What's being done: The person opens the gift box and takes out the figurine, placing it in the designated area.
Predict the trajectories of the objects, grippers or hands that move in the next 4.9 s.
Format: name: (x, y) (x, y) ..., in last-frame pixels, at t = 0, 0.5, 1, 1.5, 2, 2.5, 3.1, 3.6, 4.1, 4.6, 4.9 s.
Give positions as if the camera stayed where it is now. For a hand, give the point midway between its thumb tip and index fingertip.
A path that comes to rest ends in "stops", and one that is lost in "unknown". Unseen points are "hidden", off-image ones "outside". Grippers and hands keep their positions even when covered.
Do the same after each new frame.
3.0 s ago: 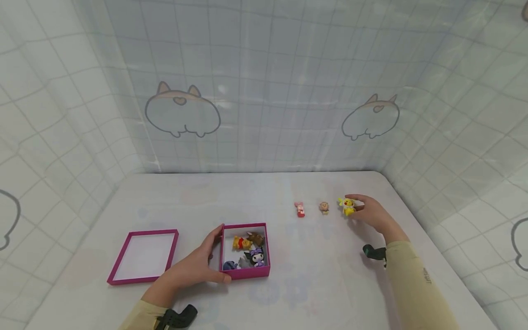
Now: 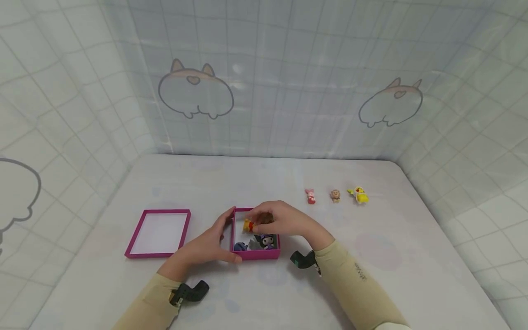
blue Eeyore figurine: (240, 247) (240, 247) (240, 247) (240, 238) (239, 233) (241, 235) (256, 217) (284, 203) (319, 196) (357, 188) (376, 187)
right hand: (240, 226) (233, 241) (231, 247) (229, 237) (227, 239) (230, 241) (241, 219) (268, 205) (304, 196) (344, 187) (363, 184)

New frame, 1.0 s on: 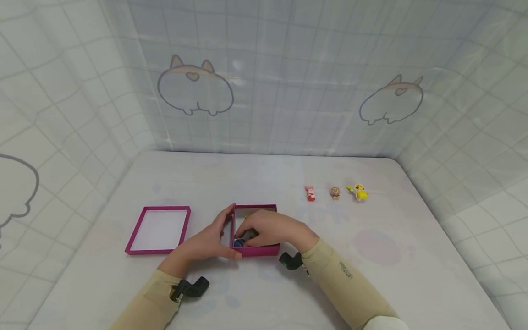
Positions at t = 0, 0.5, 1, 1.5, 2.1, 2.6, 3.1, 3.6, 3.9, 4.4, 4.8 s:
blue Eeyore figurine: (239, 243) (240, 236) (239, 231) (241, 232) (256, 215) (284, 201) (319, 194) (357, 186) (375, 184) (387, 190) (387, 189)
right hand: (231, 245) (229, 234) (227, 236) (230, 238) (241, 217) (268, 203) (304, 194) (343, 185) (363, 181) (376, 188) (378, 189)

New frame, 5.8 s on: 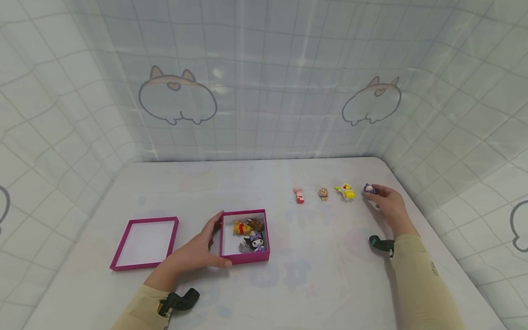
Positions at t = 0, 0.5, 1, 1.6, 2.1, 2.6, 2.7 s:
right hand: (361, 190) (360, 192) (359, 194) (359, 193) (359, 187) (327, 182) unknown

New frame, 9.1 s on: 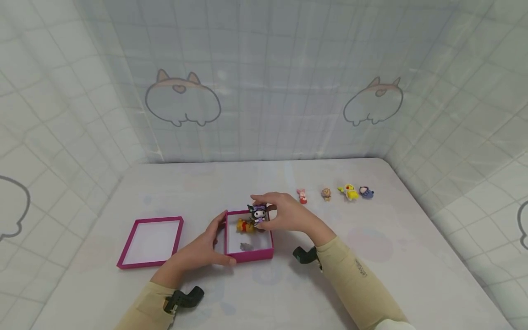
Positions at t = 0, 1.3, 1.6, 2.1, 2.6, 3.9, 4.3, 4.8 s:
black and purple Kuromi figurine: (259, 214) (319, 216) (337, 217) (366, 216) (385, 217) stops
right hand: (243, 213) (305, 220) (323, 219) (352, 218) (371, 215) (376, 201) (347, 195) (315, 194)

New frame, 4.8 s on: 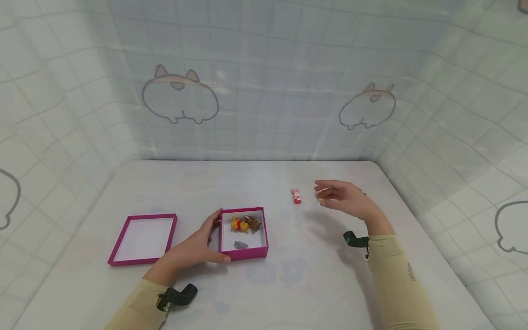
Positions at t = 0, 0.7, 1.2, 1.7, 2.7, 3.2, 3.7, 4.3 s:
right hand: (309, 195) (286, 197) (262, 205) (240, 223) (230, 249) (226, 247) (224, 240) (225, 245)

